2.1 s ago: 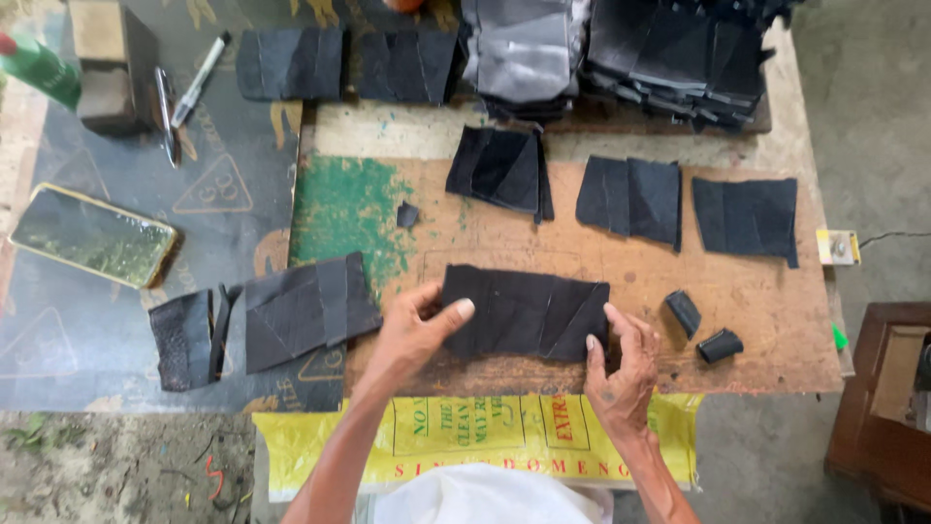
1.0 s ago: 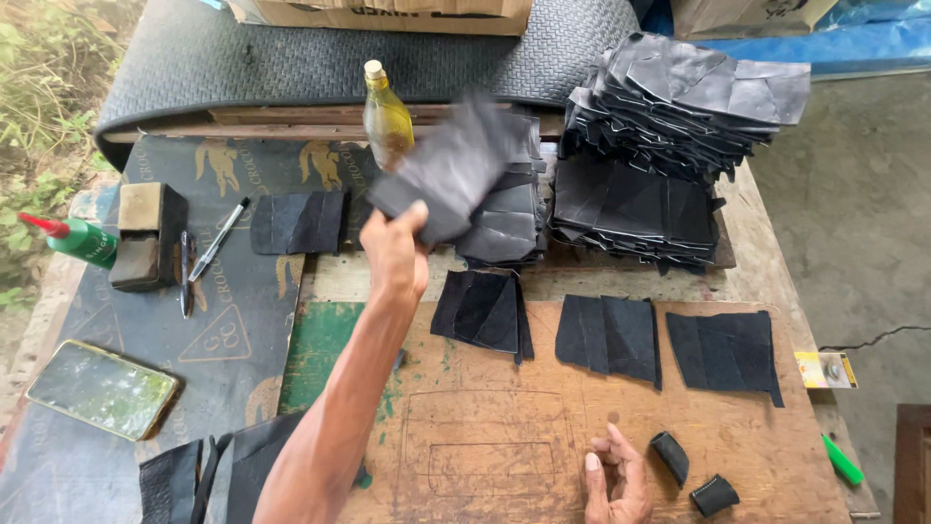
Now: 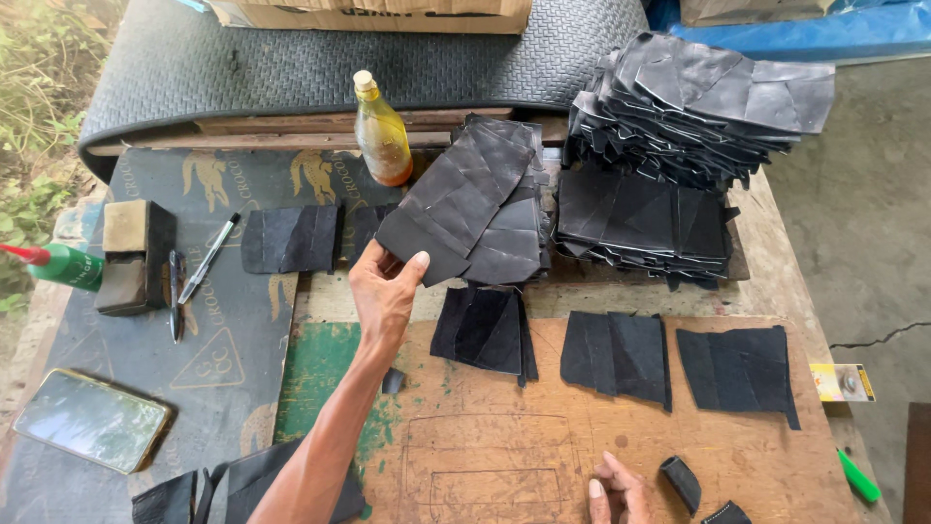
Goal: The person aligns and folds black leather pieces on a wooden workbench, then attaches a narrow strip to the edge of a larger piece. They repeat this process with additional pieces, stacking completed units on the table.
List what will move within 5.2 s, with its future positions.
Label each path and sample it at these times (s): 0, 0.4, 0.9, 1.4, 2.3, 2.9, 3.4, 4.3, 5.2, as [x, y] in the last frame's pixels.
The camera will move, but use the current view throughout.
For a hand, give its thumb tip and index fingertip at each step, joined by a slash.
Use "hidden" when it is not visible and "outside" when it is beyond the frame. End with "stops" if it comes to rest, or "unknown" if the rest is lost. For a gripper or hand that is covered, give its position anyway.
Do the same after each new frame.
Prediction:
long black patchwork leather panel: [457, 198] [411, 98] [491, 155] [498, 186] [492, 226] stops
black trapezoid leather piece: [490, 329] [490, 329] [490, 329] [490, 329] [490, 329] [490, 329] [493, 328] [482, 392] [488, 389]
black patchwork leather piece: [452, 323] [452, 323] [452, 323] [452, 323] [452, 323] [452, 323] [463, 318] [445, 387] [450, 393]
narrow black leather strip: [527, 338] [527, 338] [527, 338] [527, 338] [527, 338] [527, 338] [527, 338] [513, 401] [512, 388]
left hand: [425, 252]/[413, 232] [367, 122]/[344, 76] [472, 54]/[460, 33] [463, 67]/[476, 85] [402, 327]/[399, 316] [447, 313]/[428, 289] [482, 309]/[460, 279] [458, 421]/[449, 394] [448, 410]/[439, 383]
right hand: [592, 462]/[608, 436] [593, 467]/[605, 439] [593, 470]/[608, 445] [592, 474]/[606, 448] [604, 478]/[604, 466] [568, 418]/[575, 386] [552, 408]/[565, 367] [519, 455]/[516, 401] [548, 423]/[541, 407]

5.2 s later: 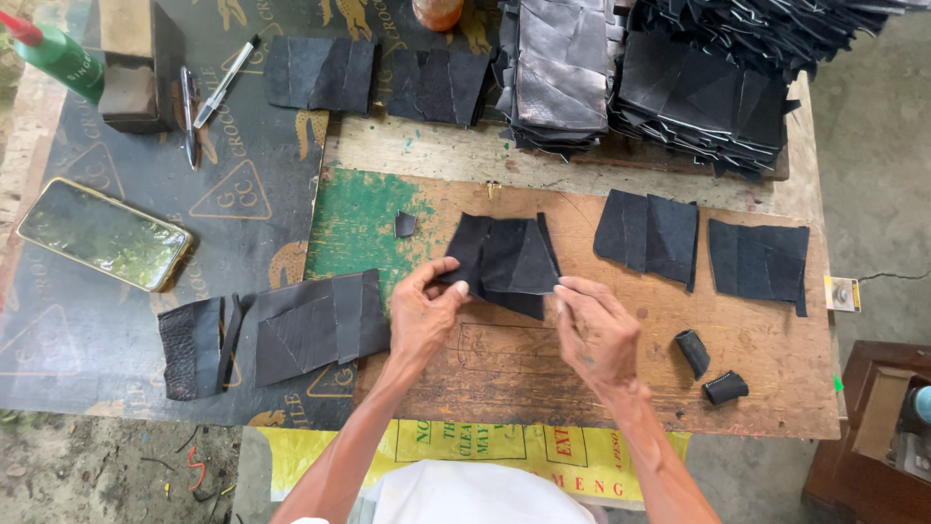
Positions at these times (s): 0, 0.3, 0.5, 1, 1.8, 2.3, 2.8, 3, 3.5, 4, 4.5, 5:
black trapezoid leather piece: [518, 258] [562, 295] [558, 295] [527, 314] [493, 307] [479, 298] [508, 295] [506, 296] stops
black patchwork leather piece: [476, 262] [461, 246] [452, 231] stops
narrow black leather strip: [550, 250] [593, 282] [591, 286] [568, 327] [528, 307] [549, 318] [578, 288] [557, 286] [536, 289] stops
left hand: [463, 287]/[454, 262] [434, 271]/[423, 238] [446, 276]/[438, 239] [526, 317]/[527, 297] [506, 314]/[464, 258] [494, 301]/[487, 280] [492, 323]/[504, 267] [499, 317]/[507, 266] [500, 326]/[496, 266] stops
right hand: [564, 302]/[560, 287] [610, 339]/[608, 323] [595, 349]/[600, 329] [581, 290]/[608, 236] [532, 337]/[550, 302] [562, 349]/[558, 317] [581, 330]/[579, 290] [555, 323]/[560, 274] [538, 336]/[545, 277] stops

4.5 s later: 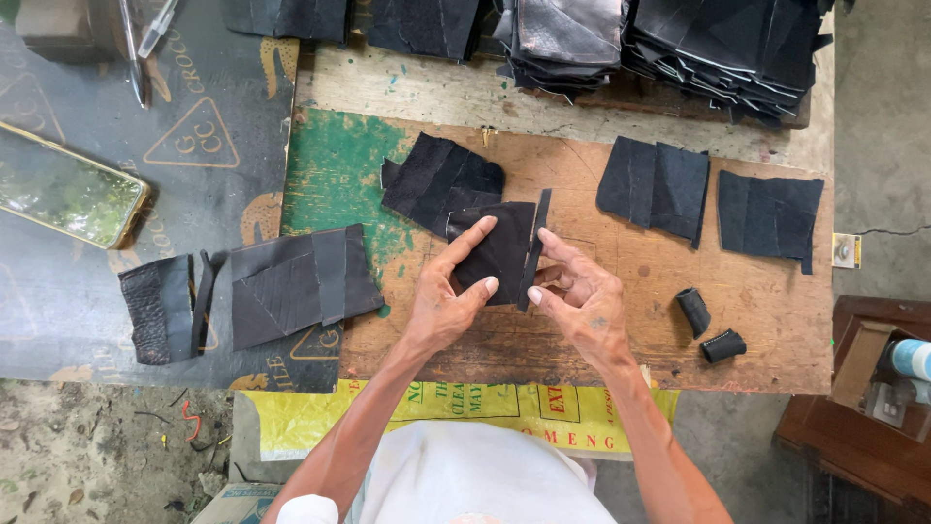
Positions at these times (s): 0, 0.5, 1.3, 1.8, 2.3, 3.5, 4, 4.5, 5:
black trapezoid leather piece: [493, 252] [494, 252] [490, 248] [491, 247] [493, 246] [484, 241] [478, 244] [502, 268] [501, 264]
narrow black leather strip: [534, 250] [534, 250] [534, 245] [532, 245] [535, 243] [529, 235] [555, 267] [553, 256] [555, 243]
left hand: [496, 284]/[491, 219] [493, 286]/[493, 220] [502, 288]/[488, 215] [507, 293]/[489, 213] [502, 292]/[489, 215] [504, 286]/[489, 220] [501, 280]/[483, 225] [517, 282]/[513, 275] [514, 282]/[516, 262]
right hand: [531, 295]/[542, 232] [531, 293]/[543, 232] [533, 289]/[534, 251] [532, 295]/[534, 255] [531, 297]/[533, 254] [532, 290]/[540, 250] [572, 251]/[587, 247] [562, 250]/[567, 245] [541, 278]/[547, 253]

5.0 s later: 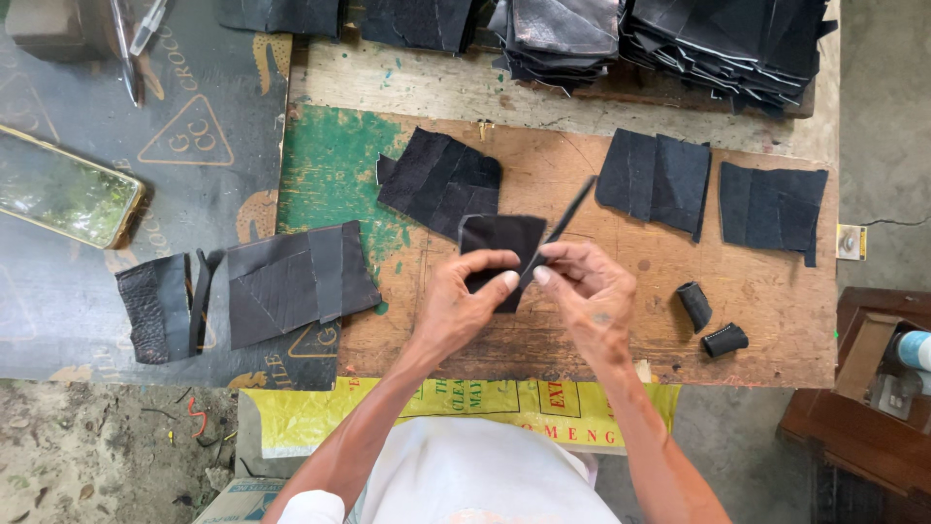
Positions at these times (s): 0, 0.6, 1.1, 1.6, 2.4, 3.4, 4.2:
black trapezoid leather piece: [500, 259] [490, 243] [491, 241] [491, 241] [487, 244] [484, 237] [489, 243]
left hand: [514, 278]/[516, 258] [503, 282]/[502, 224] [508, 283]/[503, 222] [502, 278]/[503, 223] [509, 284]/[496, 220] stops
right hand: [541, 273]/[547, 248] [537, 288]/[539, 248] [537, 290]/[536, 247] [540, 285]/[537, 247] [530, 290]/[533, 245] stops

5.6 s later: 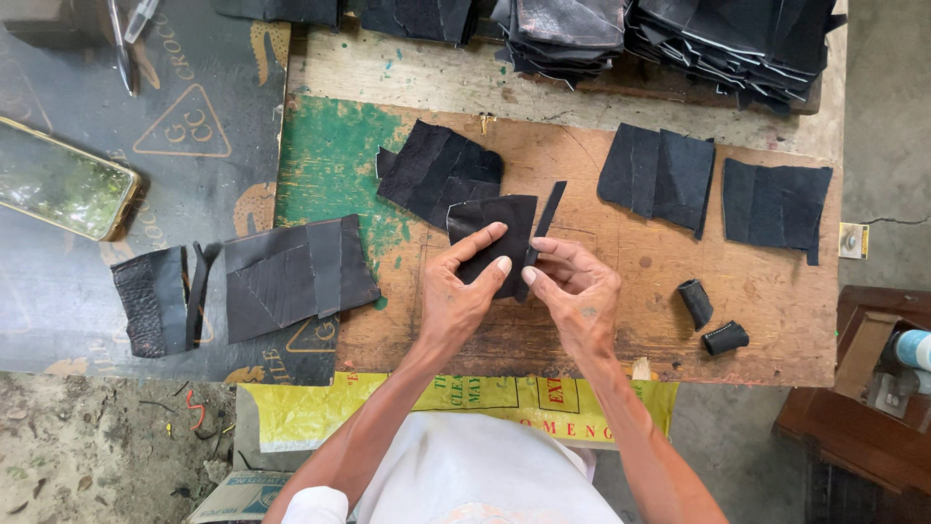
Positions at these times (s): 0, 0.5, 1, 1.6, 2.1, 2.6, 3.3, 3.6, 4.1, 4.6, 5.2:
black trapezoid leather piece: [492, 246] [484, 270] [482, 284] [483, 287] [487, 287] [485, 289] [485, 291] [485, 294] stops
narrow black leather strip: [540, 239] [532, 256] [529, 269] [531, 273] [535, 266] [533, 269] [532, 270] [529, 275] [527, 277] stops
left hand: [507, 262]/[502, 226] [508, 286]/[524, 187] [498, 285]/[525, 224] [502, 288]/[531, 236] [510, 283]/[521, 236] [508, 285]/[526, 239] [512, 285]/[523, 240] stops
right hand: [529, 274]/[535, 244] [522, 288]/[531, 256] [527, 291]/[529, 250] [529, 295]/[531, 256] [533, 291]/[535, 252] [535, 291]/[535, 256] [533, 292]/[533, 259] stops

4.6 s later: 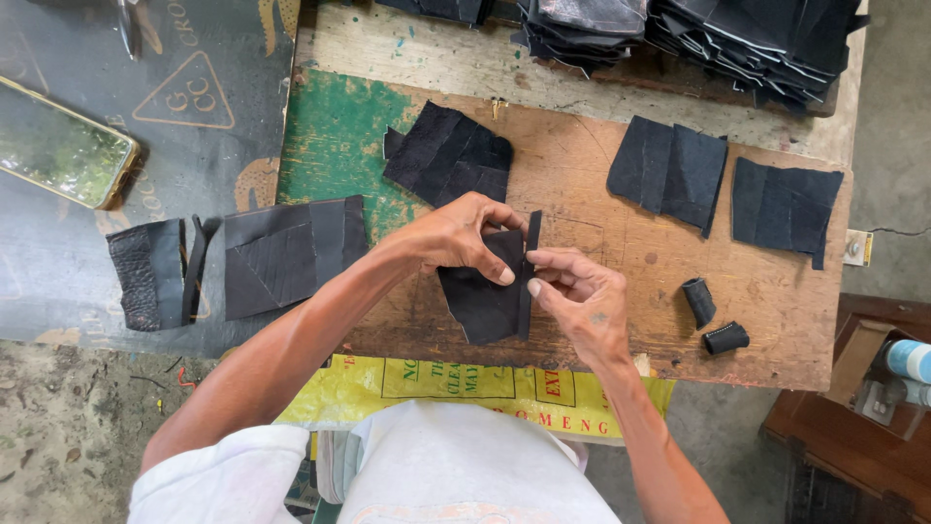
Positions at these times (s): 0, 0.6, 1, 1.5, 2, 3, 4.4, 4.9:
black trapezoid leather piece: [483, 288] [483, 288] [485, 290] [482, 292] [483, 296] [483, 301] [475, 310] [475, 310]
narrow black leather strip: [528, 275] [530, 276] [528, 277] [526, 286] [525, 290] [526, 299] [518, 306] [515, 308]
right hand: [532, 287]/[532, 255] [530, 282]/[535, 256] [528, 281]/[533, 254] [531, 282]/[537, 252] [530, 285]/[544, 249] [533, 282]/[540, 248] [542, 270]/[548, 238] [532, 272]/[549, 238]

